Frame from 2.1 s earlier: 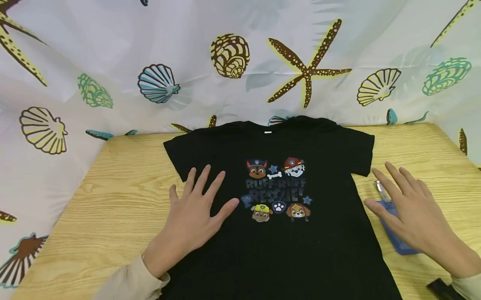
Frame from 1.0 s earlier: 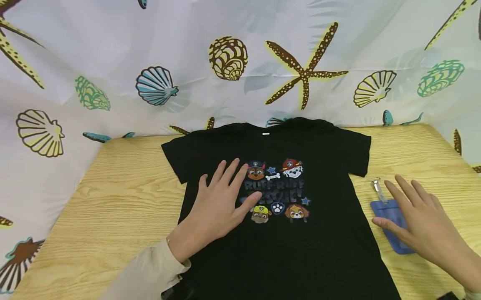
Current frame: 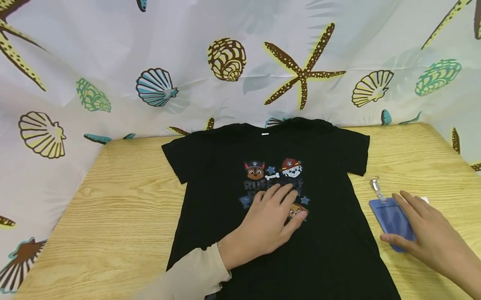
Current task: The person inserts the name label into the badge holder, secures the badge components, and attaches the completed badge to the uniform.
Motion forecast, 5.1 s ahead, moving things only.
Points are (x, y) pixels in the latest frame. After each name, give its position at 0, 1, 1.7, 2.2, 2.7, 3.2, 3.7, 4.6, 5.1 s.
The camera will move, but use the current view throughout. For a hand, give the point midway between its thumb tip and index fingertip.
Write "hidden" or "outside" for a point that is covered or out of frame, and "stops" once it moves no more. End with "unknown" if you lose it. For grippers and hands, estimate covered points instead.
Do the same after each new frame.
blue plastic badge holder: (393, 223) (393, 223) (393, 223) (397, 224) (400, 225) (402, 228) (400, 225) (393, 212) (385, 208)
metal badge clip with clear strap: (377, 187) (377, 187) (377, 187) (377, 187) (378, 188) (381, 192) (378, 191) (362, 176) (351, 175)
left hand: (283, 197) (341, 208) (350, 212) (356, 213) (360, 210) (360, 211) (357, 202) (343, 191) (332, 186)
right hand: (360, 207) (361, 218) (364, 219) (364, 221) (367, 222) (371, 221) (373, 223) (372, 213) (371, 206)

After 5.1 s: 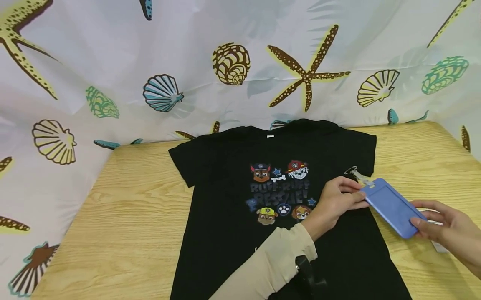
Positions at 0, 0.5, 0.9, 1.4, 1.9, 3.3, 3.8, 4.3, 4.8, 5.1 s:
blue plastic badge holder: (394, 208) (382, 204) (367, 207) (357, 203) (349, 199) (317, 196) (321, 202) (324, 213) (321, 214) (320, 216)
metal badge clip with clear strap: (358, 176) (342, 179) (326, 184) (312, 188) (302, 199) (301, 190) (310, 201) (311, 207) (309, 207) (313, 205)
left hand: (339, 187) (324, 188) (304, 189) (282, 185) (283, 191) (282, 188) (291, 202) (294, 205) stops
right hand: (379, 206) (376, 200) (362, 200) (354, 194) (350, 191) (325, 192) (308, 200) (301, 200) (300, 202) (302, 200)

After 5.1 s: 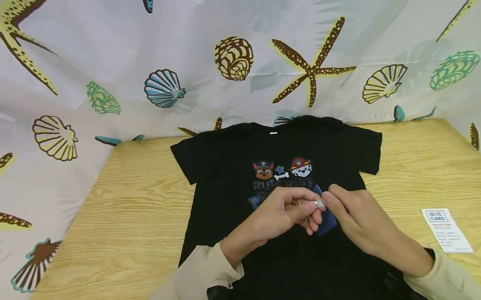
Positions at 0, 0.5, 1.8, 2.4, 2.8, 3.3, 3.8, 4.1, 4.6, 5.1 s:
blue plastic badge holder: (325, 215) (325, 219) (324, 217) (316, 210) (314, 211) (317, 211) (315, 208) (306, 208) (309, 209) (316, 202)
metal badge clip with clear strap: (317, 203) (321, 205) (318, 204) (314, 200) (310, 199) (307, 199) (303, 193) (302, 192) (303, 194) (304, 195)
left hand: (300, 202) (304, 203) (299, 202) (287, 200) (283, 199) (282, 196) (278, 192) (276, 190) (278, 192) (280, 194)
right hand: (306, 198) (309, 203) (314, 203) (318, 200) (315, 200) (313, 202) (307, 190) (296, 189) (288, 199) (290, 196)

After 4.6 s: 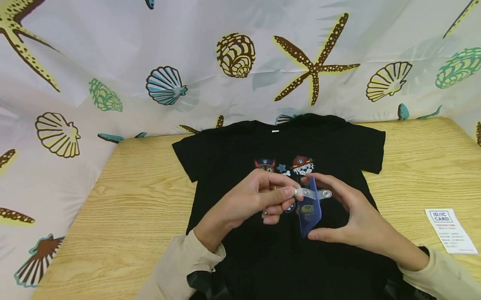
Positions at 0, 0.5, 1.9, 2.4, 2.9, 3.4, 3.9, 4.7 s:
blue plastic badge holder: (310, 208) (317, 201) (320, 196) (322, 194) (323, 192) (325, 190) (326, 190) (328, 187)
left hand: (279, 191) (281, 192) (277, 183) (276, 183) (275, 182) (274, 182) (274, 180) (284, 188)
right hand: (289, 198) (291, 195) (294, 192) (295, 190) (297, 189) (298, 188) (299, 187) (301, 184)

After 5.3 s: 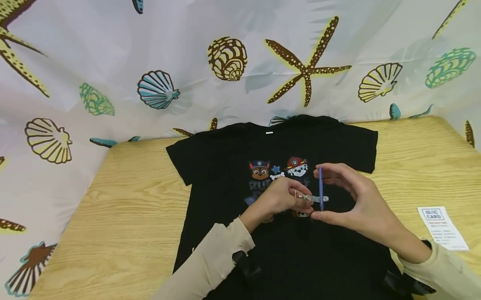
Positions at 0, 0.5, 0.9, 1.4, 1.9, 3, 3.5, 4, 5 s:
blue plastic badge holder: (321, 189) (320, 190) (320, 192) (320, 193) (320, 193) (321, 194) (319, 199) (307, 201) (320, 210)
left hand: (292, 196) (287, 193) (285, 194) (281, 189) (282, 187) (288, 201) (286, 201) (291, 193) (281, 199)

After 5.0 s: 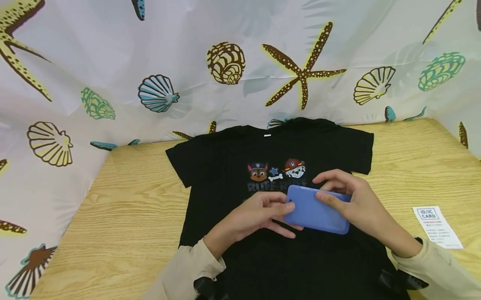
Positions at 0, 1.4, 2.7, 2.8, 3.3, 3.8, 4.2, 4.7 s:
blue plastic badge holder: (318, 209) (303, 187) (295, 197) stops
left hand: (279, 199) (269, 191) (260, 187) (260, 187) (260, 190) (257, 190) stops
right hand: (295, 184) (305, 178) (299, 192) (300, 191) (301, 188) stops

